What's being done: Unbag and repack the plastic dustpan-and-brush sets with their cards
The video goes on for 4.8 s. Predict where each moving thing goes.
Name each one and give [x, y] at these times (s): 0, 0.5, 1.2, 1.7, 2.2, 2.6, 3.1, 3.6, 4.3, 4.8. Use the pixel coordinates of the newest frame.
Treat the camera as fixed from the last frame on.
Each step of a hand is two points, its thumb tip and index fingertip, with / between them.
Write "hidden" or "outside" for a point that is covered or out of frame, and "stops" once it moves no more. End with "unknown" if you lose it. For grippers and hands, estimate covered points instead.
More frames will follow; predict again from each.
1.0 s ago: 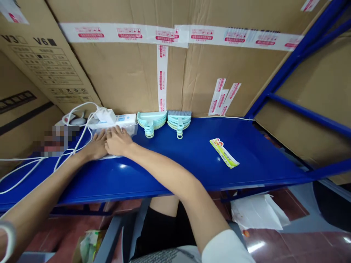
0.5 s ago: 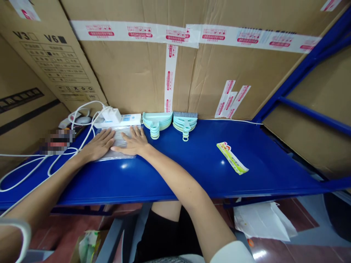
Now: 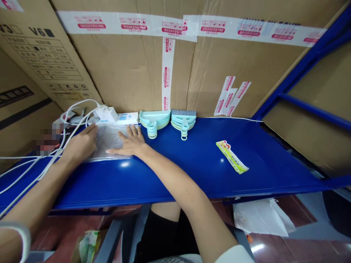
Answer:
light blue plastic dustpan: [155, 118] [155, 118] [155, 118] [159, 118] [157, 106] [190, 142] [203, 155] [163, 158] [160, 156] [155, 156]
light blue plastic dustpan: hidden hidden hidden hidden [159, 112] [201, 150] [200, 152] stops
right hand: [107, 153]/[119, 130] [108, 153]/[121, 130] [163, 130]/[159, 124] [235, 112]/[230, 112] [234, 113]/[230, 114] [236, 112]/[231, 112] [231, 114]/[227, 114] [201, 141]/[200, 137] [200, 155]/[196, 143] [199, 153]/[194, 142]

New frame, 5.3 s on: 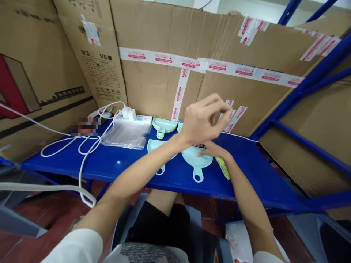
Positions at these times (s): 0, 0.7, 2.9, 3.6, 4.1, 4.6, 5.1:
light blue hand brush with grey bristles: [189, 128] [189, 128] [189, 128] [189, 128] [186, 127] [190, 121] [171, 139]
light blue hand brush with grey bristles: hidden hidden hidden hidden hidden [188, 125] [168, 141]
left hand: [232, 109]/[230, 117] [160, 128]/[160, 129] [155, 128]/[151, 131] [157, 129]/[152, 135] [158, 127]/[153, 135] [156, 125]/[151, 133] [149, 118]/[148, 127]
right hand: [196, 157]/[194, 148] [198, 146]/[197, 143] [215, 158]/[213, 150] [219, 143]/[218, 140] [186, 137]/[189, 137] [194, 118]/[196, 125] [162, 158]/[160, 162]

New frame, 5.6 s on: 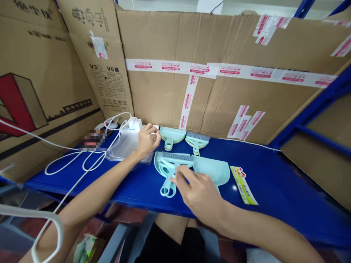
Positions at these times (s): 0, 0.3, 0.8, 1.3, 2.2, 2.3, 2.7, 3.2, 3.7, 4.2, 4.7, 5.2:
light blue hand brush with grey bristles: [178, 161] [209, 165] [211, 174] [208, 169] [209, 174] stops
left hand: [159, 132]/[156, 142] [175, 155]/[177, 157] [181, 169]/[187, 165] unknown
right hand: [173, 178]/[176, 181] [220, 188]/[212, 186] [222, 207]/[218, 205] [208, 201]/[211, 197] [216, 199]/[205, 185] [211, 204]/[205, 186] [174, 200]/[169, 184] [172, 192]/[165, 183] [171, 193]/[164, 183] [170, 192]/[163, 184] [167, 198]/[161, 191] [198, 156]/[191, 151]

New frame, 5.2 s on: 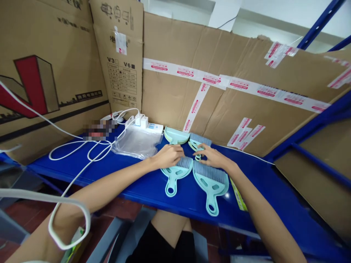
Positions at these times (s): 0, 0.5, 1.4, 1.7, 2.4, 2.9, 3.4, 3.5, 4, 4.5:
yellow-green printed label card: [239, 197] [239, 197] [239, 197] [239, 197] [242, 169] [216, 171] stops
yellow-green printed label card: hidden hidden hidden hidden [241, 192] [241, 192] [241, 192] [241, 192] [241, 192] [244, 170]
left hand: [179, 155]/[184, 158] [175, 148]/[178, 146] [176, 143]/[177, 139] [176, 144]/[178, 144] [174, 183]/[173, 184] [171, 199]/[169, 195] [185, 169]/[180, 174] [187, 160]/[182, 165] [186, 150]/[182, 155] [186, 146]/[181, 151]
right hand: [200, 160]/[193, 154] [198, 158]/[195, 156] [220, 146]/[216, 143] [224, 165]/[225, 163] [244, 160]/[243, 160] [220, 167]/[220, 167] [210, 177]/[207, 168] [208, 176]/[206, 168] [229, 174]/[230, 170] [249, 161]/[250, 162]

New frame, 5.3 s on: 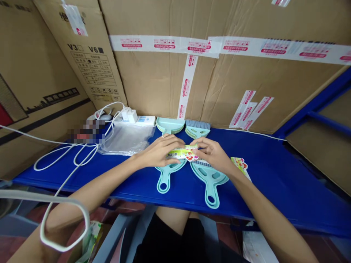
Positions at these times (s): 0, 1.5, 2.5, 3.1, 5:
light blue plastic dustpan: [169, 165] [169, 165] [165, 162] [185, 138] [202, 136]
light blue hand brush with grey bristles: [169, 164] [169, 164] [164, 161] [183, 137] [204, 137]
yellow-green printed label card: [184, 153] [170, 152] [169, 153] [189, 128] [211, 137]
left hand: [181, 163]/[185, 149] [171, 142]/[173, 143] [165, 135]/[167, 136] [159, 119]/[162, 121] [133, 141]/[125, 134]
right hand: [191, 152]/[190, 146] [201, 144]/[200, 144] [160, 194]/[165, 191] [176, 174]/[180, 175] [216, 131]/[214, 132]

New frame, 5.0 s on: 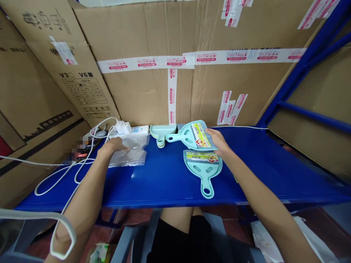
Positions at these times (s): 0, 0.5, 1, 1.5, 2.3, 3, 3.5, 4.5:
light blue plastic dustpan: [192, 137] [192, 137] [192, 137] [192, 137] [195, 133] [190, 139] [188, 149] hidden
light blue hand brush with grey bristles: [194, 137] [193, 137] [193, 137] [193, 137] [196, 133] [191, 139] [189, 149] hidden
yellow-green printed label card: [201, 136] [199, 137] [199, 136] [200, 137] [204, 133] [199, 138] [194, 147] hidden
clear plastic bag: [126, 149] [128, 148] [126, 147] [127, 149] [142, 167] [154, 183] [152, 179] [147, 179]
left hand: [130, 152]/[121, 146] [126, 149]/[117, 141] [119, 142]/[117, 136] [118, 139]/[116, 135] [154, 139]/[150, 133] [162, 163]/[161, 167] [163, 156]/[162, 161] [170, 153]/[174, 154]
right hand: [203, 130]/[202, 131] [202, 131]/[201, 132] [202, 130]/[201, 132] [203, 130]/[202, 131] [206, 127]/[207, 129] [202, 131]/[200, 133] [194, 136]/[193, 138] unknown

